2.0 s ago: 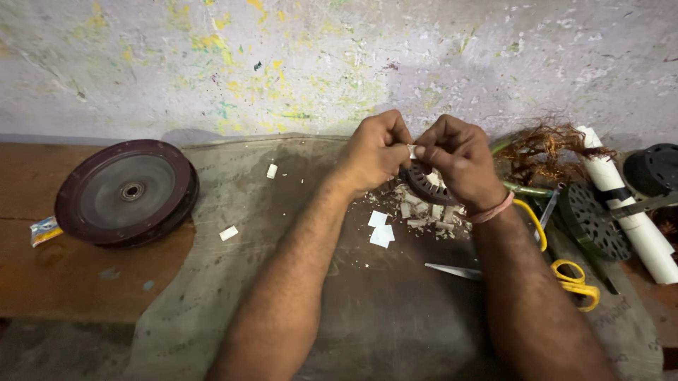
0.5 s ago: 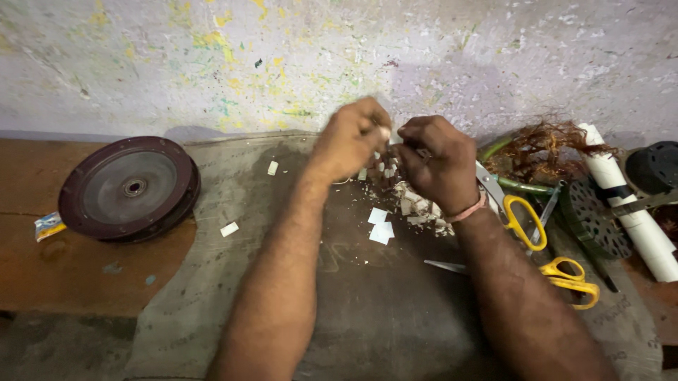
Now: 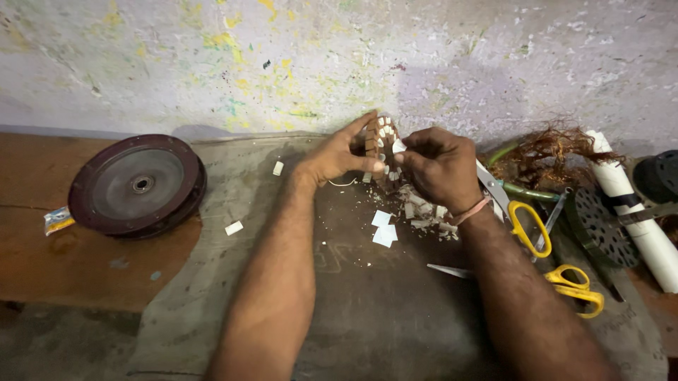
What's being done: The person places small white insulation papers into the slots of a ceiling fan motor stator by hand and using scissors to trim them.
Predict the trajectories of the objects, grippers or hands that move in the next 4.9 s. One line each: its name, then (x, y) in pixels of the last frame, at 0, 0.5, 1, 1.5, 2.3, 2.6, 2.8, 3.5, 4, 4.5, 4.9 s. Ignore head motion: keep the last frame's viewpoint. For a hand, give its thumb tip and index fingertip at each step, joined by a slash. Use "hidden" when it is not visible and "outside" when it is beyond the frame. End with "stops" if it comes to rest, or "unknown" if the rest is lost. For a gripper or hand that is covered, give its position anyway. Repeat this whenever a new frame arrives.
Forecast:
round slotted fan stator with shaft: (383, 148) (397, 152) (402, 155) (408, 156) (408, 157) (408, 156) (406, 157) (403, 155) (400, 153) (403, 152) (406, 153)
small white insulation paper: (398, 146) (407, 149) (412, 153) hidden hidden hidden hidden hidden hidden hidden hidden
left hand: (382, 171)/(374, 111) (400, 195)/(400, 116) (405, 194)/(409, 121) (408, 198)/(414, 122) (407, 198)/(413, 124) (406, 197)/(414, 123) (404, 198)/(414, 124) (402, 190)/(410, 120) stops
right hand: (400, 155)/(406, 146) (412, 158)/(415, 147) (417, 158)/(420, 153) (420, 155)/(424, 154) (415, 161)/(419, 157) (415, 168)/(418, 160) (413, 170)/(416, 162) (419, 160)/(418, 153) (413, 156)/(414, 150) (415, 155)/(415, 153) (422, 155)/(422, 152)

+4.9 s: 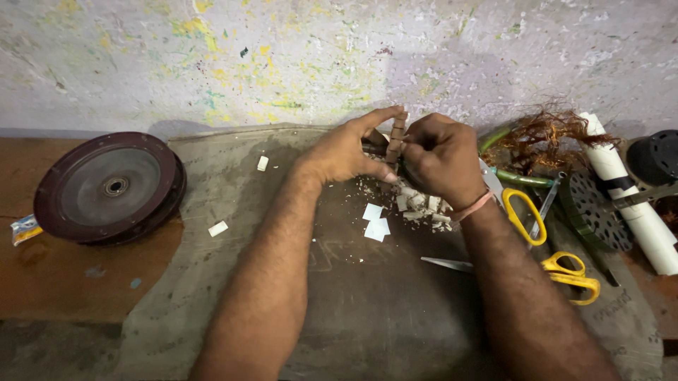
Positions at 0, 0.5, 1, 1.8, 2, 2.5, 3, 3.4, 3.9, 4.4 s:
left hand: (391, 181)/(399, 107) (395, 185)/(403, 109) (399, 177)/(405, 108) (396, 145)/(401, 113) (396, 142)/(404, 111) (395, 163)/(399, 107) (396, 165)/(400, 109) (397, 164)/(400, 107) (396, 163)/(403, 106) (394, 161)/(385, 117)
right hand: (412, 147)/(413, 144) (407, 151)/(409, 148) (404, 153)/(413, 145) (402, 155)/(409, 148) (401, 160)/(405, 148) (406, 151)/(413, 145) (407, 150)/(412, 143) (403, 148)/(410, 143) (401, 148)/(406, 143) (404, 149)/(401, 123)

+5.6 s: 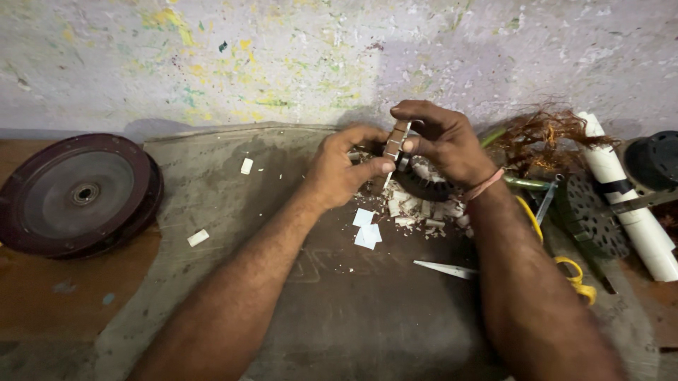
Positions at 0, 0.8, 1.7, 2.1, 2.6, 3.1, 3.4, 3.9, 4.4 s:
round slotted fan stator with shaft: (393, 148) (393, 151) (394, 154) (393, 161) (391, 160) (387, 161) stops
left hand: (392, 167)/(386, 140) (392, 171)/(388, 142) (394, 170)/(387, 147) (380, 154)/(383, 144) (380, 151)/(385, 143) (379, 149)/(382, 146) (376, 148)/(382, 143) (383, 155)/(383, 136) (383, 153)/(383, 146)
right hand: (401, 146)/(395, 114) (401, 148)/(398, 124) (405, 150)/(400, 119) (406, 159)/(398, 121) (401, 158)/(396, 125) (399, 159)/(394, 124) stops

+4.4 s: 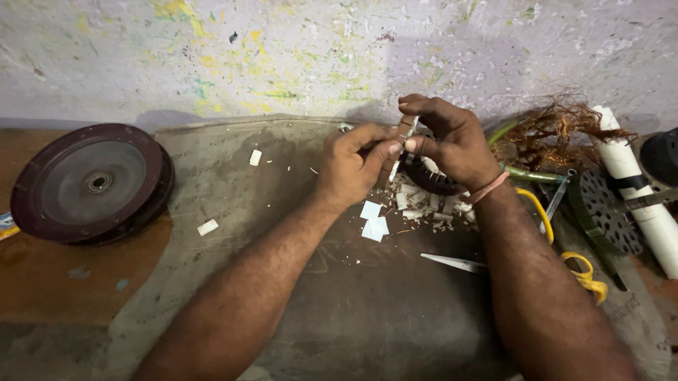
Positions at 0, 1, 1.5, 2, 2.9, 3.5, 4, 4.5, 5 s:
left hand: (394, 144)/(393, 136) (393, 142)/(390, 142) (401, 145)/(399, 131) (400, 145)/(396, 135) (402, 145)/(406, 128) (399, 145)/(398, 138) (390, 140)/(389, 137) (394, 141)/(386, 127) (387, 135)/(379, 123)
right hand: (407, 146)/(406, 114) (407, 146)/(405, 111) (415, 141)/(409, 108) (414, 142)/(409, 114) (414, 143)/(407, 113) (415, 145)/(410, 108) (415, 141)/(408, 109) (411, 126)/(424, 107) (410, 141)/(402, 127)

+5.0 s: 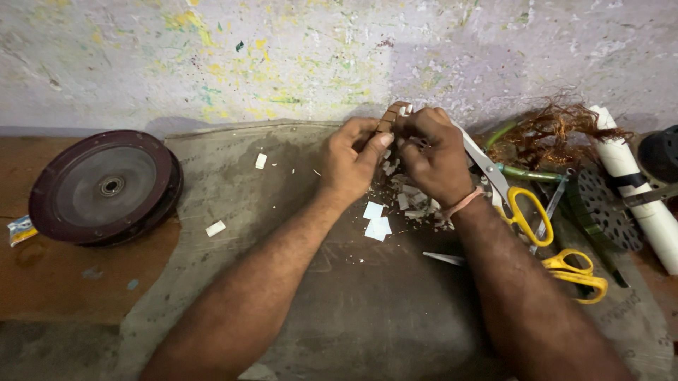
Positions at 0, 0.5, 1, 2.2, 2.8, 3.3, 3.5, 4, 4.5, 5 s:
round slotted fan stator with shaft: (390, 140) (378, 133) (379, 137) (396, 138) (398, 140) (399, 140) (397, 139) (395, 140) (400, 140) (401, 142)
large yellow-handled scissors: (496, 181) (496, 181) (478, 186) (512, 193) (533, 200) (522, 198) (526, 199) (513, 186) (553, 198) (511, 211)
left hand: (386, 138)/(378, 127) (359, 126)/(356, 120) (360, 128)/(354, 120) (399, 152)/(388, 135) (402, 155)/(392, 138) (403, 156)/(393, 141) (400, 157)/(391, 141) (397, 149)/(388, 134) (404, 157)/(391, 136) (407, 161)/(394, 134)
right hand: (408, 143)/(400, 130) (393, 151)/(385, 124) (463, 142)/(467, 123) (415, 142)/(426, 143) (417, 145)/(426, 148) (419, 144)/(426, 147) (420, 145)/(427, 146) (422, 139)/(430, 139) (420, 140)/(429, 144) (440, 137)/(458, 118)

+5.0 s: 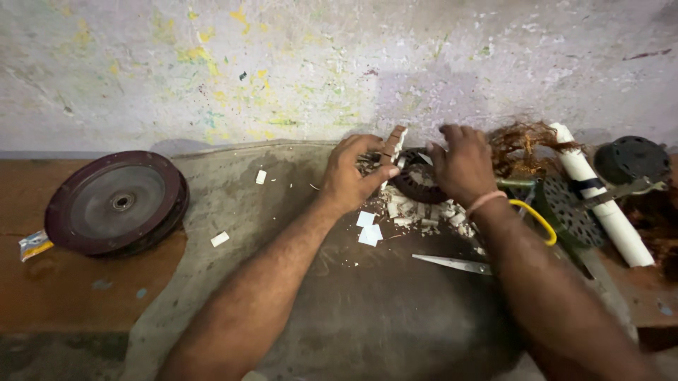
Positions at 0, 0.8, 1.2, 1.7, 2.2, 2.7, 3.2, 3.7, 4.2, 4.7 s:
round slotted fan stator with shaft: (389, 155) (384, 158) (377, 150) (368, 149) (367, 148) (387, 162) (375, 160) (367, 157) stops
left hand: (395, 171)/(382, 148) (364, 143)/(359, 143) (365, 140)/(360, 135) (360, 139)/(353, 138) (362, 140)/(357, 139) (339, 131)/(342, 145) (338, 143)/(345, 147) (349, 136)/(361, 130) (345, 138)/(358, 131) (350, 142)/(354, 137)
right hand: (422, 151)/(436, 135) (390, 204)/(408, 122) (386, 197)/(415, 116) (392, 180)/(401, 154) (381, 190)/(392, 167) (378, 203)/(410, 116) (364, 188)/(394, 115) (355, 184)/(388, 124) (349, 199)/(383, 124) (358, 182)/(371, 130)

